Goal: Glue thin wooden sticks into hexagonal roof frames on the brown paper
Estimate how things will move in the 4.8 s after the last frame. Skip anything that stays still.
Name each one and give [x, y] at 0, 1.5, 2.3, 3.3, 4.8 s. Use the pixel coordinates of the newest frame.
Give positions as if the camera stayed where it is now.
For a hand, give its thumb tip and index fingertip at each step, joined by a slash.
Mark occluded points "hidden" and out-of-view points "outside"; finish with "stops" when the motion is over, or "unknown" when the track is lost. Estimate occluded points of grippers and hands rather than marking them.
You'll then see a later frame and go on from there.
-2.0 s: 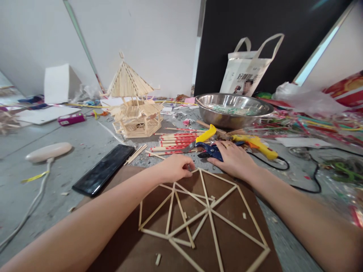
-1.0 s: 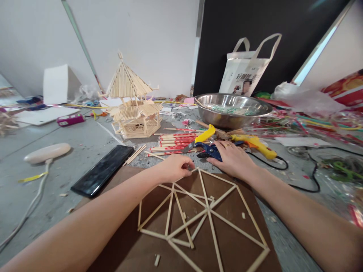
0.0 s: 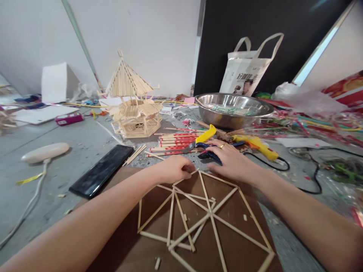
short thin wooden stick: [186, 178] [196, 157] [196, 158] [195, 159] [198, 161]
left hand: [189, 176]/[194, 174] [201, 159]/[203, 161] [203, 161]/[212, 154] [204, 161]/[211, 149] [207, 162]/[207, 173]
right hand: [209, 164]/[207, 151] [213, 165]/[209, 153] [214, 167]/[210, 155] [215, 166]/[212, 158] [211, 169]/[207, 155]

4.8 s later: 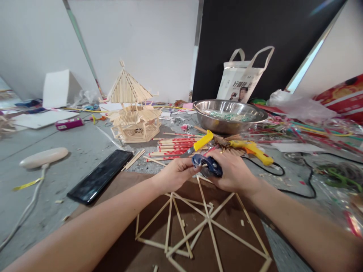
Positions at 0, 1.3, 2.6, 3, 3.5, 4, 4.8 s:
blue cutting pliers: [212, 165] [212, 166] [211, 163] [211, 161] [212, 157] [211, 161] [211, 161]
short thin wooden stick: [195, 166] [195, 166] [192, 164] [192, 164] [190, 172] [184, 183] [183, 185]
left hand: [203, 167]/[204, 178] [202, 168]/[194, 178] [202, 165]/[205, 170] [201, 166]/[203, 172] [191, 174]/[187, 176] [194, 177]/[187, 179] [191, 182]/[185, 182]
right hand: [208, 174]/[204, 160] [208, 173]/[205, 160] [209, 171]/[208, 163] [210, 167]/[212, 163] [205, 164]/[218, 157] [205, 168]/[216, 159] [203, 169]/[213, 158]

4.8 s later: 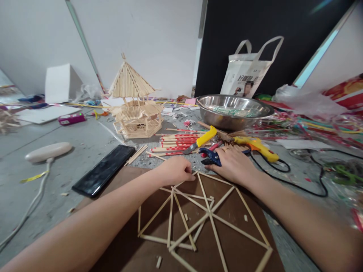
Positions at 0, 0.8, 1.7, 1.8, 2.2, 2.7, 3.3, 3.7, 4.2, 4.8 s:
right hand: [207, 165]/[217, 154] [206, 174]/[211, 173] stops

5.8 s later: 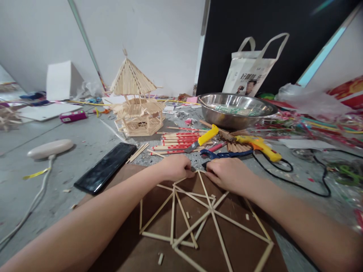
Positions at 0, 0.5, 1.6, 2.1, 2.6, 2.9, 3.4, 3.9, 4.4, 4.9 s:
blue cutting pliers: [221, 154] [221, 154] [225, 164] [229, 147] [223, 129] [232, 126] [241, 142] [231, 144] [223, 145] [219, 151]
short thin wooden stick: [185, 178] [184, 177] [191, 153] [191, 145] [210, 162] [214, 167] [216, 180] [196, 152] [197, 145] [196, 145]
left hand: [192, 174]/[187, 174] [192, 171]/[185, 174] [192, 155]/[191, 159] [198, 149]/[192, 155] [226, 172]/[213, 175] [225, 177]/[209, 175] [219, 187]/[209, 171] [202, 154]/[203, 155] [194, 146]/[195, 152] [197, 149]/[203, 149]
right hand: [208, 172]/[212, 173] [212, 169]/[213, 172] [242, 163]/[228, 155] [244, 143]/[237, 139] [228, 138]/[229, 140] [226, 141]/[224, 128] [214, 154]/[226, 132] unknown

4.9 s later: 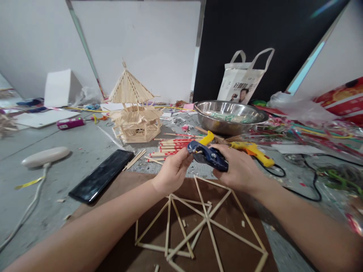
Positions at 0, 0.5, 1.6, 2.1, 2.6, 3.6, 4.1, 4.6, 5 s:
left hand: [192, 157]/[198, 156] [192, 158]/[198, 155] [194, 160]/[198, 162] [194, 157]/[194, 163] [193, 157]/[195, 161] [191, 155]/[188, 156] [191, 159]/[188, 160] [192, 159]/[190, 160] [192, 160]/[191, 161]
right hand: [217, 168]/[208, 149] [217, 168]/[208, 148] [215, 170]/[213, 156] [215, 168]/[214, 162] [216, 163]/[217, 157] [214, 165]/[210, 152] [213, 167]/[209, 153] [213, 167]/[209, 155] [213, 168]/[210, 157]

